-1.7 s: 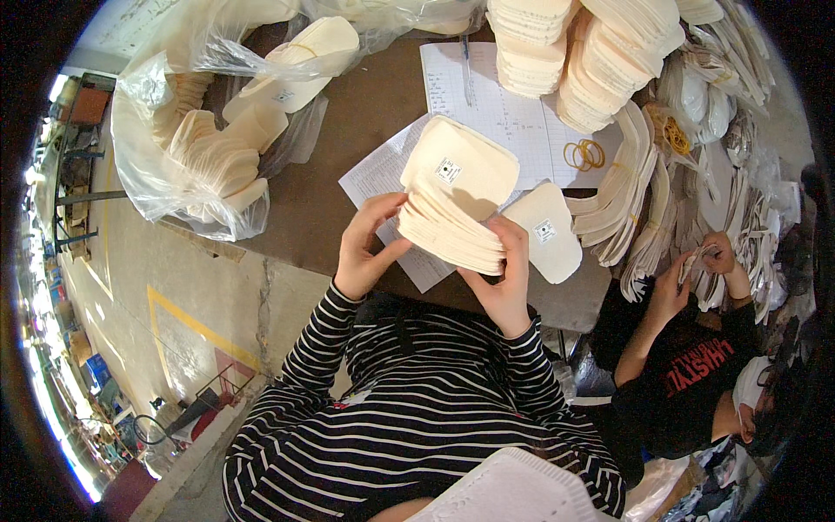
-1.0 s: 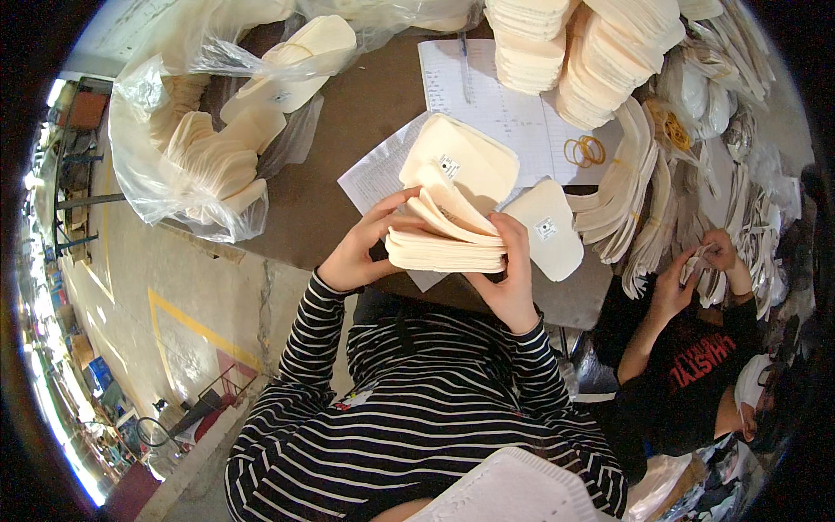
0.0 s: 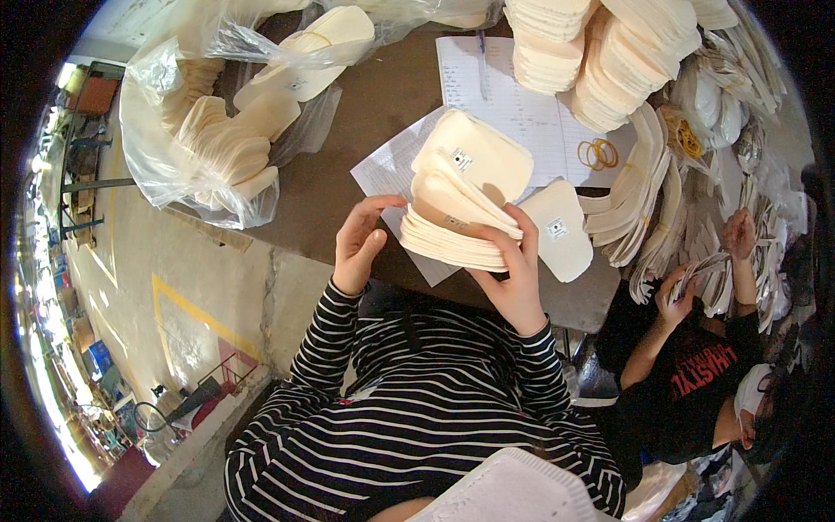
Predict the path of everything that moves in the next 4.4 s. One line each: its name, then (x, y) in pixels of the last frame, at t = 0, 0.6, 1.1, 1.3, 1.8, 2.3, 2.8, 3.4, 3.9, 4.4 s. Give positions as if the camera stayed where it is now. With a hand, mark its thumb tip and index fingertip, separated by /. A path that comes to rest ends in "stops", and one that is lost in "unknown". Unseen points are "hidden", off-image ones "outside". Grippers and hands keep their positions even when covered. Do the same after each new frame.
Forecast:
thick stack of cream fabric pieces: (457, 224) (457, 227) (456, 228) (456, 229) (454, 233) (454, 231) (455, 223) (455, 232) (442, 236) (437, 251)
left hand: (390, 236)/(394, 200) (394, 240)/(400, 222) (399, 223)/(406, 221) (404, 232)/(409, 219) (402, 248)/(413, 231) (402, 220)/(404, 214) (436, 272)/(413, 178) (435, 257)/(428, 195) (422, 252)/(392, 194) (435, 276)/(412, 199)
right hand: (470, 267)/(478, 229) (471, 264)/(478, 227) (471, 264)/(478, 226) (472, 265)/(479, 226) (473, 264)/(479, 224) (472, 264)/(483, 223) (474, 263)/(484, 231) (475, 267)/(493, 216) (461, 268)/(505, 206) (409, 301)/(451, 224)

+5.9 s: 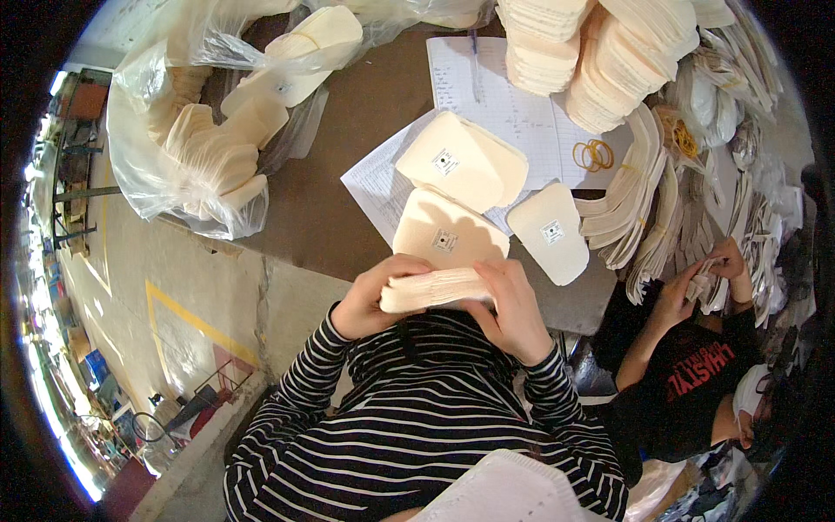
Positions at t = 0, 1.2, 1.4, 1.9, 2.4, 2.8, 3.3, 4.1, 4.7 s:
thick stack of cream fabric pieces: (441, 271) (427, 286) (447, 275) (451, 257) stops
cream fabric piece with label: (551, 234) (551, 234) (551, 234) (573, 233) (448, 255) (448, 254) hidden hidden hidden
left hand: (422, 310)/(425, 260) (415, 310)/(411, 269) (414, 294)/(417, 249) (403, 249)/(379, 204) (410, 256)/(398, 239) (412, 257)/(395, 240) (421, 156)/(406, 116) (431, 171)/(429, 131) (428, 169)/(432, 146)
right hand: (464, 307)/(475, 261) (461, 314)/(455, 278) (473, 299)/(480, 258) (565, 251)/(579, 240) (483, 260)/(484, 241) (491, 253)/(494, 238) (473, 175)/(469, 159) (482, 194)/(487, 161) (505, 184)/(502, 157)

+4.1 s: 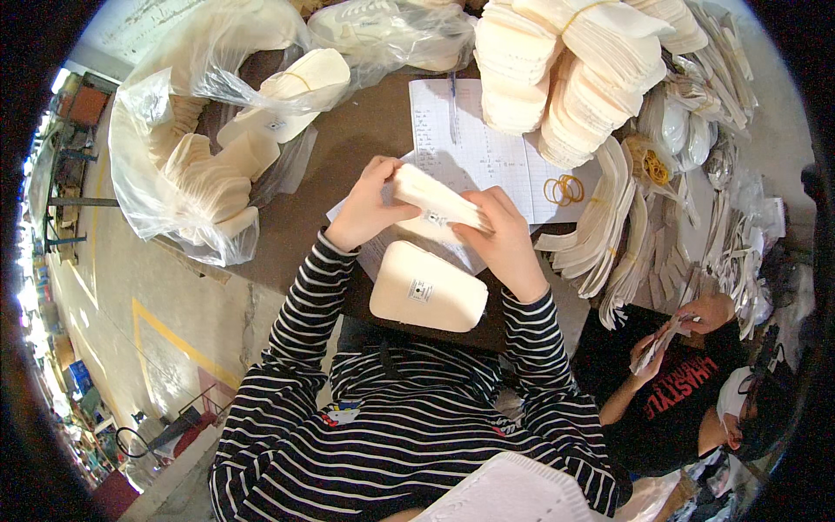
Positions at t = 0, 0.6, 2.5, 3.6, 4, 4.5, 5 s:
thick stack of cream fabric pieces: (428, 287) (428, 287) (423, 274) (436, 219) (408, 223) (415, 231) (420, 232)
left hand: (410, 208)/(409, 170) (406, 206)/(411, 185) (423, 303)/(419, 224) (402, 227)/(430, 199) (400, 203)/(430, 202) (410, 212)/(437, 211) (412, 212)/(439, 212)
right hand: (457, 230)/(462, 198) (478, 220)/(475, 195) (446, 285)/(459, 236) (427, 265)/(475, 215) (446, 242)/(455, 216) (450, 234)/(458, 221) (451, 243)/(452, 226)

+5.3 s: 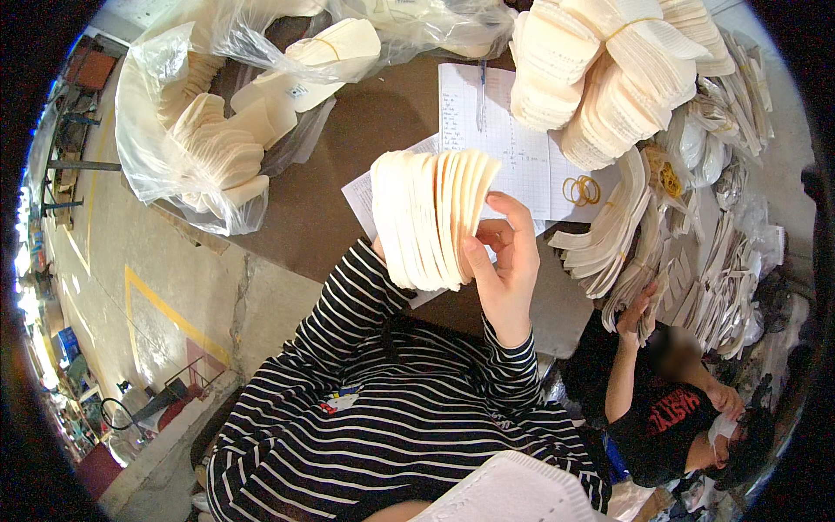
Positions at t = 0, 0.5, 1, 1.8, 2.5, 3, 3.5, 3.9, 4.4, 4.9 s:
thick stack of cream fabric pieces: (431, 217) (435, 218) (439, 219) (445, 219) (456, 220) (455, 219) (458, 218) (458, 216) stops
right hand: (464, 237)/(485, 201) (471, 233)/(477, 214) (459, 242)/(468, 222) (470, 238)/(481, 220) (482, 237)/(484, 214) (472, 240)/(474, 225) (464, 243)/(470, 225) (459, 246)/(465, 229) (454, 247)/(460, 231) (449, 244)/(461, 229)

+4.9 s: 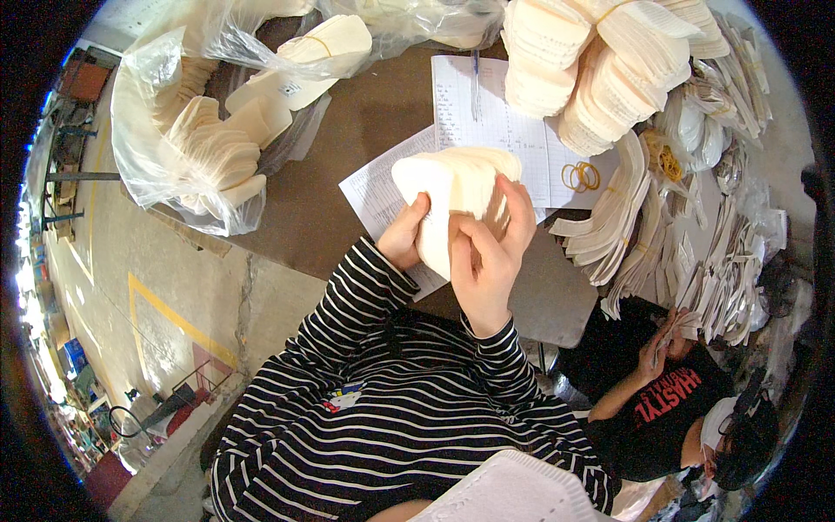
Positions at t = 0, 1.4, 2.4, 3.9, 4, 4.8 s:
thick stack of cream fabric pieces: (454, 202) (433, 220) (448, 211) (384, 238) (406, 249) (422, 241)
left hand: (418, 184)/(452, 183) (385, 210)/(425, 198) (426, 214)/(418, 189) (350, 241)/(383, 200) (358, 236)/(407, 212) (414, 231)/(428, 215)
right hand: (448, 235)/(459, 219) (459, 254)/(472, 228) (493, 248)/(492, 200) (597, 208)/(590, 205) (548, 217)/(556, 188) (532, 460)/(524, 458)

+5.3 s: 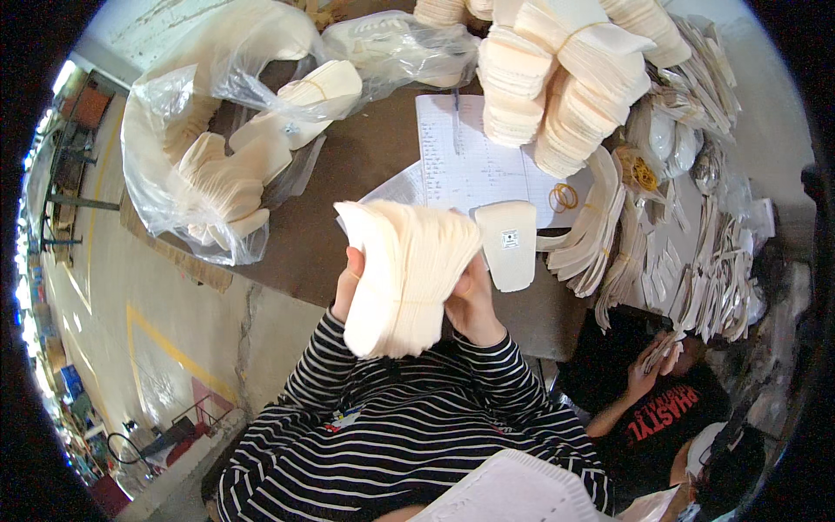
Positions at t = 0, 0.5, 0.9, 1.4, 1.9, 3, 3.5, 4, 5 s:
thick stack of cream fabric pieces: (407, 274) (398, 335) (414, 254) (479, 232) outside outside stops
yellow rubber band: (417, 303) (391, 331) (410, 276) (469, 271) outside outside outside hidden hidden
thin banded bundle of cream pieces: (314, 100) (314, 100) (314, 100) (314, 100) (314, 100) (314, 100) (319, 98) (343, 208) (434, 274)
left hand: (346, 250)/(405, 231) (413, 327)/(410, 311) (396, 277)/(399, 234) (463, 306)/(428, 216) outside (213, 181)/(190, 161) (301, 123)/(286, 82) (349, 258)/(324, 217) (426, 292)/(428, 260)
right hand: (458, 277)/(447, 213) (417, 389)/(385, 354) (423, 294)/(487, 207) (501, 274)/(555, 202) (430, 295)/(425, 275) unknown

